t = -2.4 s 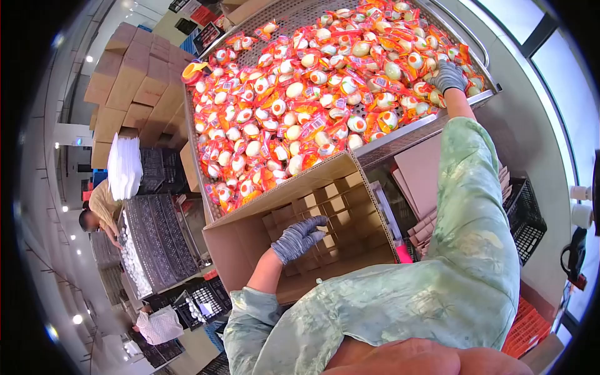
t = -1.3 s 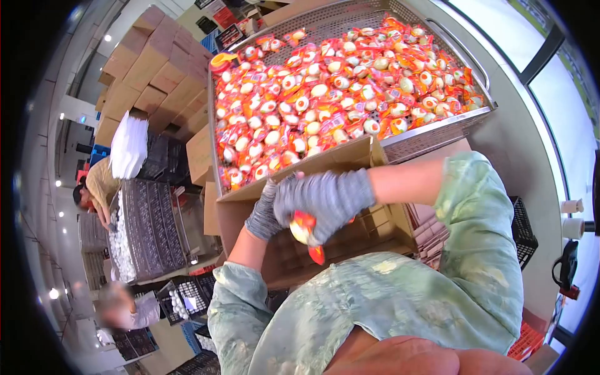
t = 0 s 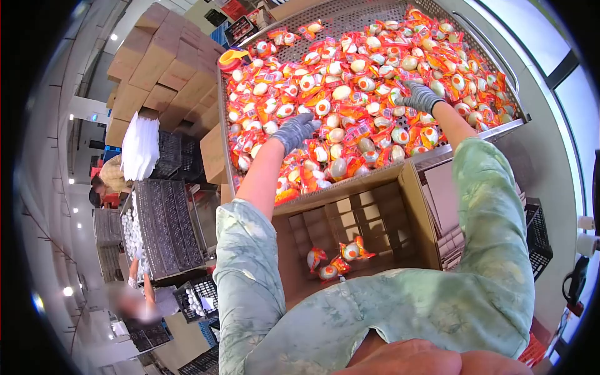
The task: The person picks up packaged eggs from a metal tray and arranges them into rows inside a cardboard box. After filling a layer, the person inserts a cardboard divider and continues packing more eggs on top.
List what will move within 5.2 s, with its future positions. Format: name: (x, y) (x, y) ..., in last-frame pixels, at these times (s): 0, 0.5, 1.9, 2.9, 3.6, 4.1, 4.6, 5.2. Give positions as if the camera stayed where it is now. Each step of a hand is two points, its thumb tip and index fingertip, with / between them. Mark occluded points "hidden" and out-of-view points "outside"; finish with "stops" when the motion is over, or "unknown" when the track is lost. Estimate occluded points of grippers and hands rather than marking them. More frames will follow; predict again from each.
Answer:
bunch of orange-wrapped eggs: hidden (368, 124) (359, 135) (350, 129) (304, 97) (328, 243) (343, 239) (343, 239)
left hand: (321, 124)/(314, 116) (353, 121)/(337, 113) (346, 154)/(335, 120) (342, 141)/(330, 109) (288, 144)/(266, 108) (317, 283)/(309, 259) (307, 260)/(310, 242) (324, 155)/(323, 138)
right hand: (396, 102)/(403, 81) (385, 102)/(405, 96) (368, 115)/(367, 123) (349, 119)/(349, 119) (310, 114)/(303, 104) (323, 271)/(323, 251) (337, 256)/(322, 238) (450, 140)/(455, 118)

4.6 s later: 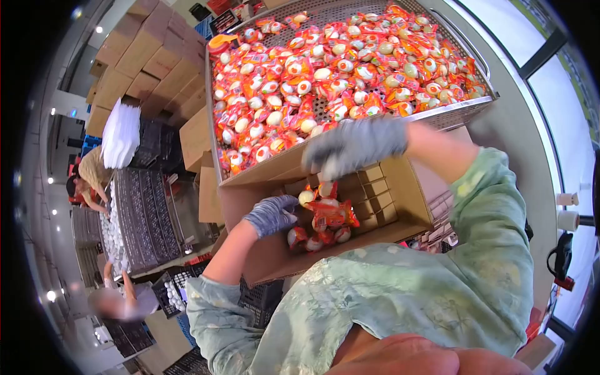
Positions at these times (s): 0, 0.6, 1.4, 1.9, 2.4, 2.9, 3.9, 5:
bunch of orange-wrapped eggs: hidden (366, 104) (366, 104) (355, 105) (349, 105) (318, 69) (299, 201) (321, 208)
left hand: (292, 219)/(295, 202) (309, 112)/(309, 99) (343, 102)/(330, 99) (343, 110)/(340, 108) (346, 104)/(340, 95) (305, 63)/(301, 57) (298, 227)/(291, 209) (354, 201)/(350, 186)
right hand: (329, 179)/(313, 169) (423, 112)/(427, 94) (406, 100)/(419, 95) (365, 104)/(370, 97) (352, 107)/(361, 98) (325, 67)/(329, 49) (302, 212)/(300, 189) (456, 91)/(469, 85)

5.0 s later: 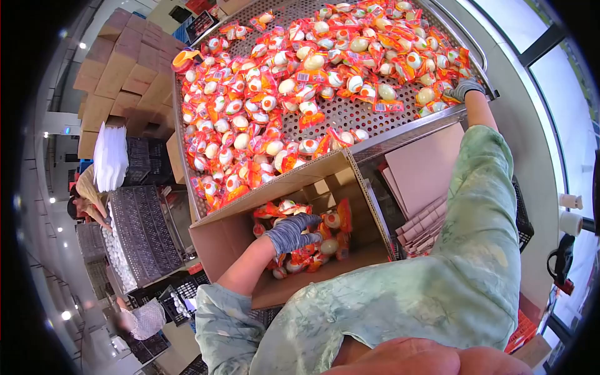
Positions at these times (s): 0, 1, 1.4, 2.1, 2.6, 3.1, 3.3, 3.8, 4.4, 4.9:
bunch of orange-wrapped eggs: hidden (366, 110) (353, 125) (324, 134) (300, 116) (272, 138) (266, 227) (263, 234) (284, 235) (284, 235)
orange-wrapped egg: hidden hidden hidden hidden hidden hidden hidden hidden (266, 232) (334, 229)
left hand: (320, 239)/(318, 218) (316, 200)/(323, 181) (288, 151)/(285, 139) (300, 165)/(291, 137) (290, 133)/(272, 104) (236, 178)/(202, 111) (252, 260)/(226, 213) (249, 256)/(246, 231) (258, 256)/(276, 229) (336, 231)/(330, 205)
right hand: (447, 90)/(462, 81) (368, 89)/(370, 81) (380, 101)/(395, 114) (336, 154)/(337, 141) (299, 131)/(299, 119) (304, 144)/(278, 139) (255, 279)/(246, 251) (276, 245)/(268, 216) (267, 261)/(250, 211) (351, 223)/(342, 200)

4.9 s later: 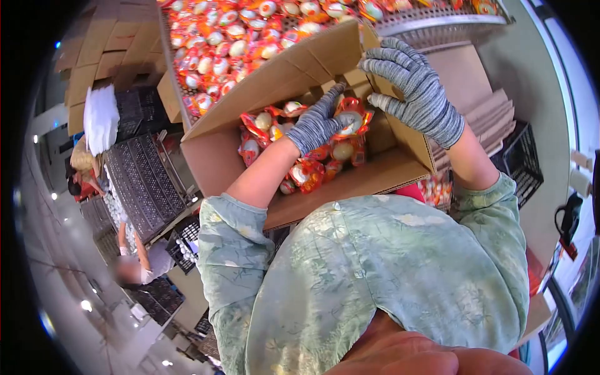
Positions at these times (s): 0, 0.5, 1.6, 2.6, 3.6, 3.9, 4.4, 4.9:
orange-wrapped egg: (349, 120) (383, 141) hidden (383, 144) stops
orange-wrapped egg: hidden (363, 113) (363, 113) (365, 122) hidden hidden (380, 128) (380, 128)
orange-wrapped egg: hidden hidden hidden hidden hidden hidden (356, 147) (359, 131)
left hand: (352, 119)/(343, 92) (381, 157)/(385, 133) (387, 155)/(390, 139) (357, 138)/(354, 113) (398, 125)/(394, 105) (396, 124)/(394, 105) (346, 157)/(342, 139) (350, 146)/(346, 120)

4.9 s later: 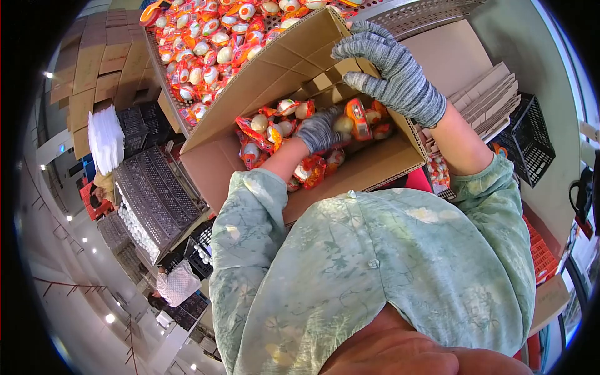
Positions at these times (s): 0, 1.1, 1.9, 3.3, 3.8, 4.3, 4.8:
orange-wrapped egg: (349, 123) hidden (362, 101) stops
orange-wrapped egg: hidden hidden (334, 160) (334, 160) (356, 154) stops
left hand: (347, 138)/(341, 111) (382, 101)/(380, 81) (322, 99)/(312, 88) (317, 102)/(317, 94) (361, 163)/(371, 142) (358, 163)/(365, 138) (363, 160)/(368, 140)

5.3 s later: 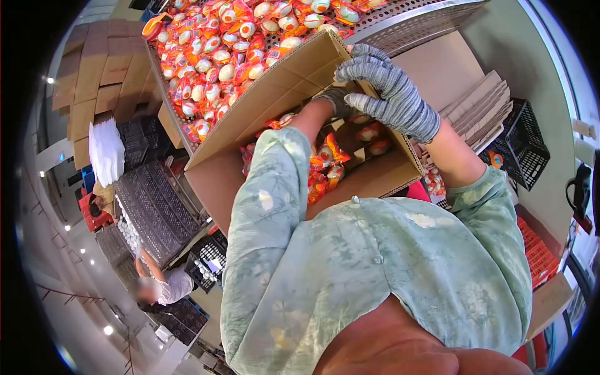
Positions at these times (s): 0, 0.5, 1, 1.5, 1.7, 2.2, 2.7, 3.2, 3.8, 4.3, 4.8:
orange-wrapped egg: (328, 153) (328, 153) (328, 153) (328, 153) (328, 153) (328, 153) (328, 153) (328, 153) (331, 152) (331, 160) (338, 143)
left hand: (360, 109)/(363, 92) (370, 99)/(370, 82) (370, 97)/(369, 81) (363, 98)/(360, 82) (342, 93)/(337, 82) (357, 98)/(354, 86) (353, 100)/(351, 87) (315, 154)/(313, 148) (325, 160)/(327, 150) (330, 168)/(325, 148) (334, 156)/(328, 136)

